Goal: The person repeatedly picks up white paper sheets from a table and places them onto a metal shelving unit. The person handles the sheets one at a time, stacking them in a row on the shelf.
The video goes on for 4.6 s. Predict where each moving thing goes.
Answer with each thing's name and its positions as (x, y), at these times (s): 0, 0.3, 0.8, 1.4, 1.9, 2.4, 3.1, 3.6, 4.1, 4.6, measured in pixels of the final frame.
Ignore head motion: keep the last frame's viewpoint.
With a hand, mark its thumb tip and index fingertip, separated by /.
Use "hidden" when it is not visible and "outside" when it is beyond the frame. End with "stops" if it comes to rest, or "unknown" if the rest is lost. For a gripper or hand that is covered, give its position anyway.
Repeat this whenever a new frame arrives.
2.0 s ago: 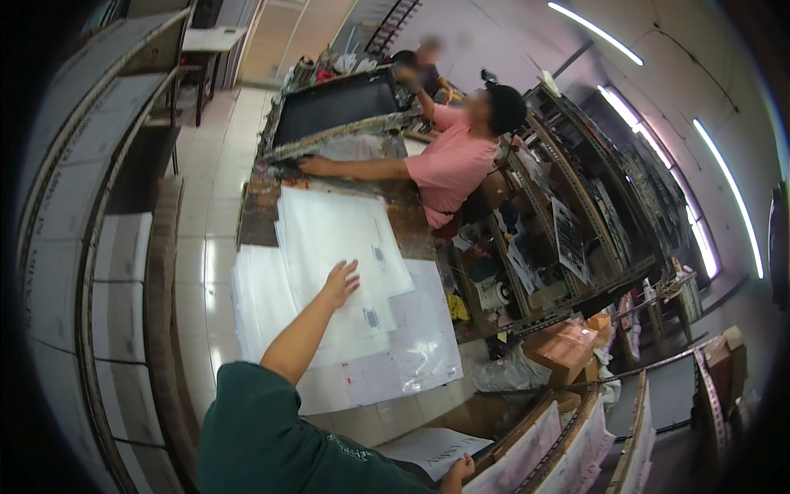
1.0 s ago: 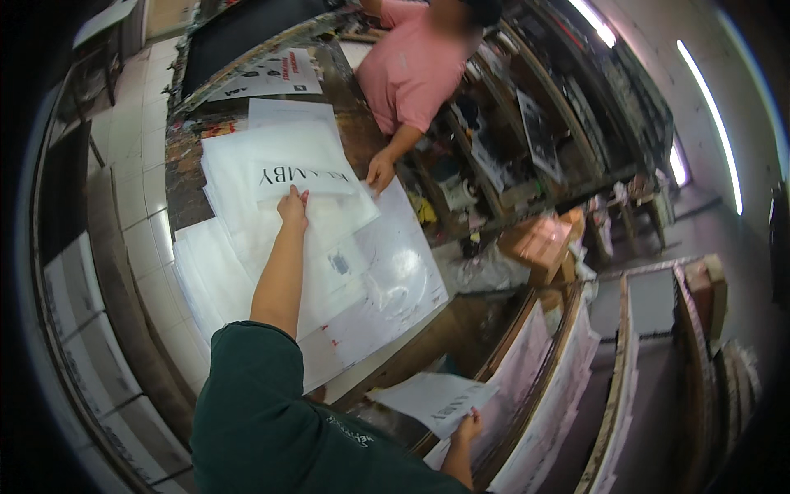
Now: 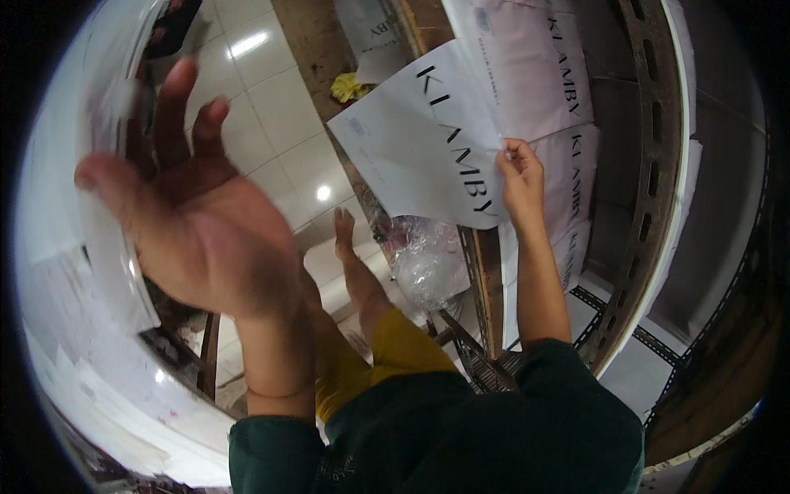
white KLAMBY printed sheet: (426, 142) (484, 118) (520, 88) (524, 93) (755, 188) stops
white KLAMBY printed sheet: (105, 185) (165, 91) (229, 167) (322, 194) (304, 181) outside (383, 323) (402, 355) (439, 308) (389, 229)
left hand: (100, 194)/(121, 86) (192, 189)/(219, 131) (314, 273)/(332, 251) (301, 246)/(316, 239) (291, 235)/(296, 226) (272, 369)/(285, 332) (236, 492)/(234, 465) (228, 486)/(224, 456) outside/(201, 468) (226, 493)/(223, 472)
right hand: (501, 156)/(499, 146) (567, 125)/(564, 122) (598, 81)/(598, 78) (601, 82)/(603, 80) (419, 168)/(432, 152) (288, 356)/(266, 320) (400, 137)/(396, 89) (404, 212)/(417, 157) (431, 216)/(424, 201) (405, 170)/(399, 162)

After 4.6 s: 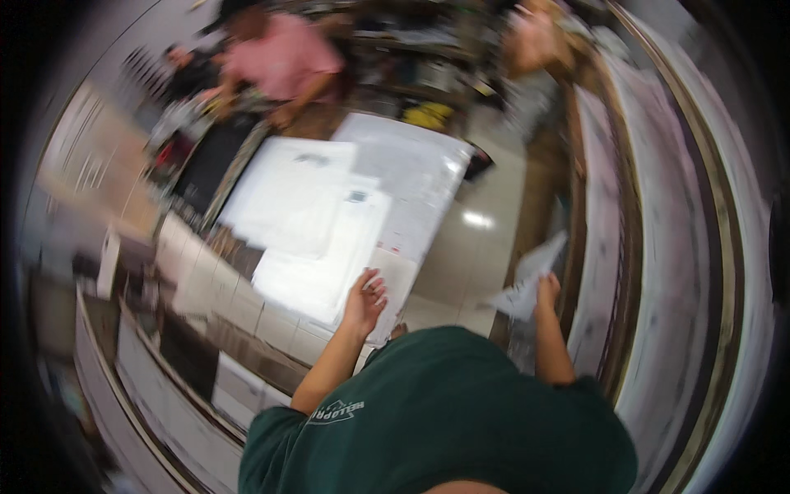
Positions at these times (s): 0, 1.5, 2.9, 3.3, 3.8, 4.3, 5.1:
white KLAMBY printed sheet: (528, 278) (499, 272) (591, 382) (597, 382) (654, 361) stops
white KLAMBY printed sheet: hidden (251, 169) (513, 259) (489, 280) (500, 280) (510, 314) (549, 312)
left hand: (367, 272)/(378, 272) (291, 191)/(303, 193) (501, 272)/(502, 272) (479, 272)/(482, 272) (478, 281)/(481, 284) (472, 318)/(477, 324) (394, 302)/(404, 308)
right hand: (541, 276)/(541, 274) (548, 276)/(549, 270) (643, 385)/(647, 389) (649, 382)/(652, 385) (584, 375)/(590, 375) (499, 338)/(512, 325) (531, 324)/(542, 317)

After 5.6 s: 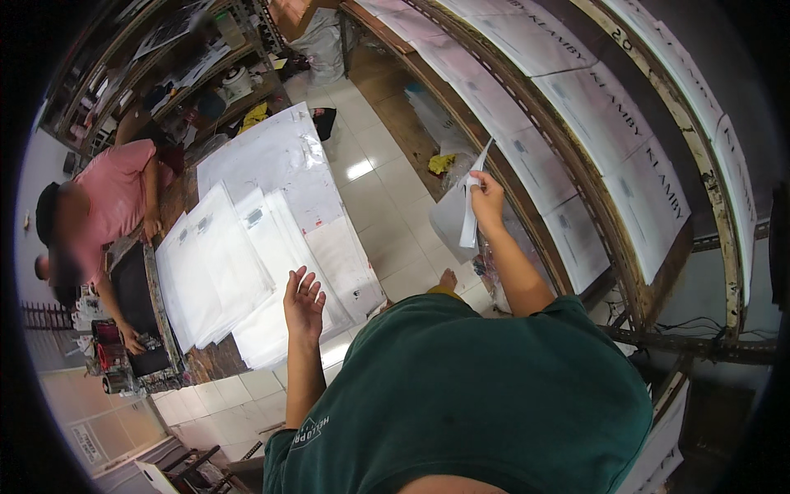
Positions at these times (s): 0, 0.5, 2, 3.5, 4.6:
white KLAMBY printed sheet: (459, 210) (320, 285) (324, 335) (368, 206) (581, 242)
white KLAMBY printed sheet: hidden hidden (125, 328) (230, 225) (443, 187)
left hand: (290, 275)/(305, 269) (268, 290)/(280, 281) (235, 308)/(246, 294) (248, 221)/(257, 218) (431, 198)/(437, 199)
right hand: (472, 187)/(470, 173) (467, 182)/(464, 162) (460, 167)/(455, 152) (550, 243)/(553, 234) (631, 219)/(636, 220)

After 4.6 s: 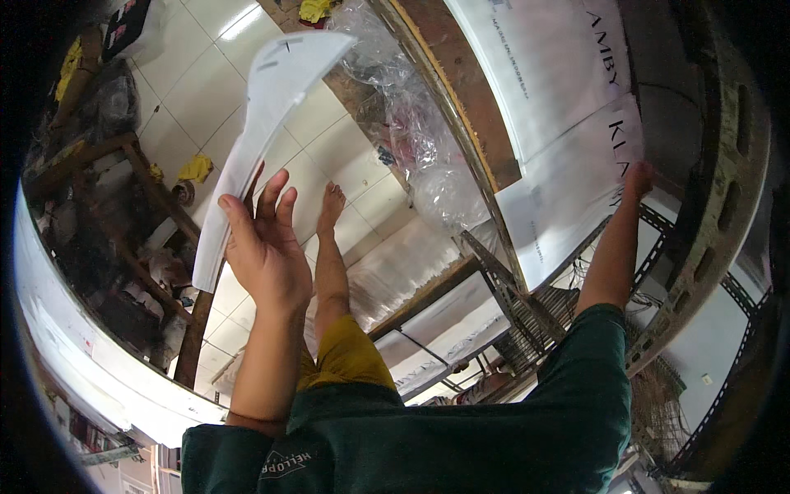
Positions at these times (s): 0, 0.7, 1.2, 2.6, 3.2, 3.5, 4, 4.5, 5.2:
white KLAMBY printed sheet: (570, 198) (576, 191) (708, 443) stops
white KLAMBY printed sheet: (259, 130) (283, 127) (273, 125) hidden hidden hidden hidden hidden hidden
left hand: (219, 204)/(248, 170) (236, 199)/(259, 174) (216, 222)/(247, 194) unknown
right hand: (638, 161)/(642, 163) (629, 155)/(641, 157) (581, 183)/(593, 173) unknown

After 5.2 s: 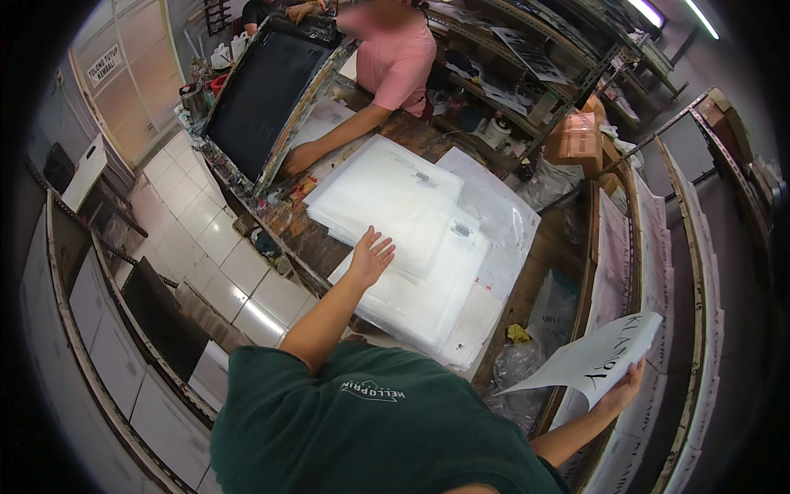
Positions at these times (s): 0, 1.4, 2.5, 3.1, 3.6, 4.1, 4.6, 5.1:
white KLAMBY printed sheet: (590, 358) outside outside hidden hidden hidden hidden hidden
white KLAMBY printed sheet: (323, 126) (555, 298) (572, 446) (575, 388) (555, 349) (564, 369) (558, 381) (553, 390)
left hand: (370, 228)/(382, 233) (523, 285)/(524, 298) (567, 371)/(561, 382) (588, 390)/(586, 400) (615, 360)/(612, 369) (541, 389)/(535, 397) (340, 251)/(334, 252) (339, 264)/(327, 258)

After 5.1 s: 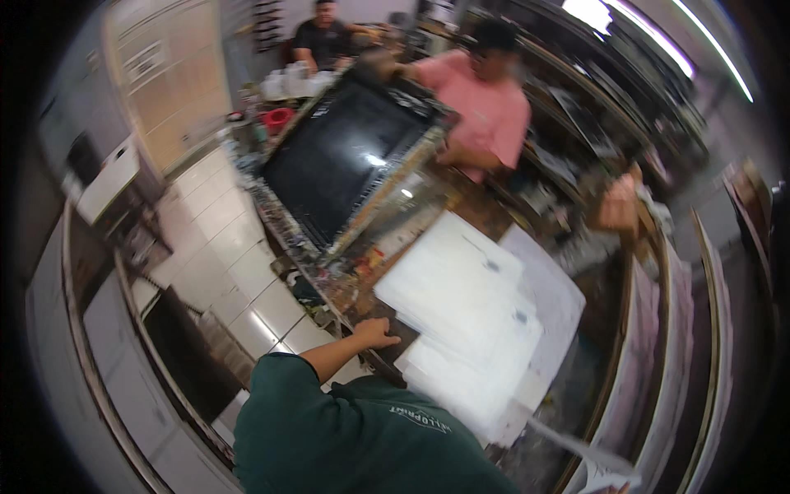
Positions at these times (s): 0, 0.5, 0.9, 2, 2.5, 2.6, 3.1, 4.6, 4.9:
white KLAMBY printed sheet: (592, 459) outside outside outside (520, 481) (529, 466) (546, 454) hidden hidden
white KLAMBY printed sheet: hidden hidden hidden hidden (391, 194) (391, 194) (391, 194) (579, 475) outside
left hand: (398, 343)/(384, 333) (376, 328)/(360, 326) (445, 371)/(442, 365) (470, 359)/(471, 358) (429, 338)/(430, 339) (419, 331)/(422, 333) (407, 307)/(410, 305) (566, 425)/(563, 434) (575, 441)/(571, 451)
right hand: (615, 486)/(628, 480) outside outside outside (566, 491)/(574, 487) (577, 479)/(585, 474) (576, 474)/(585, 468) unknown

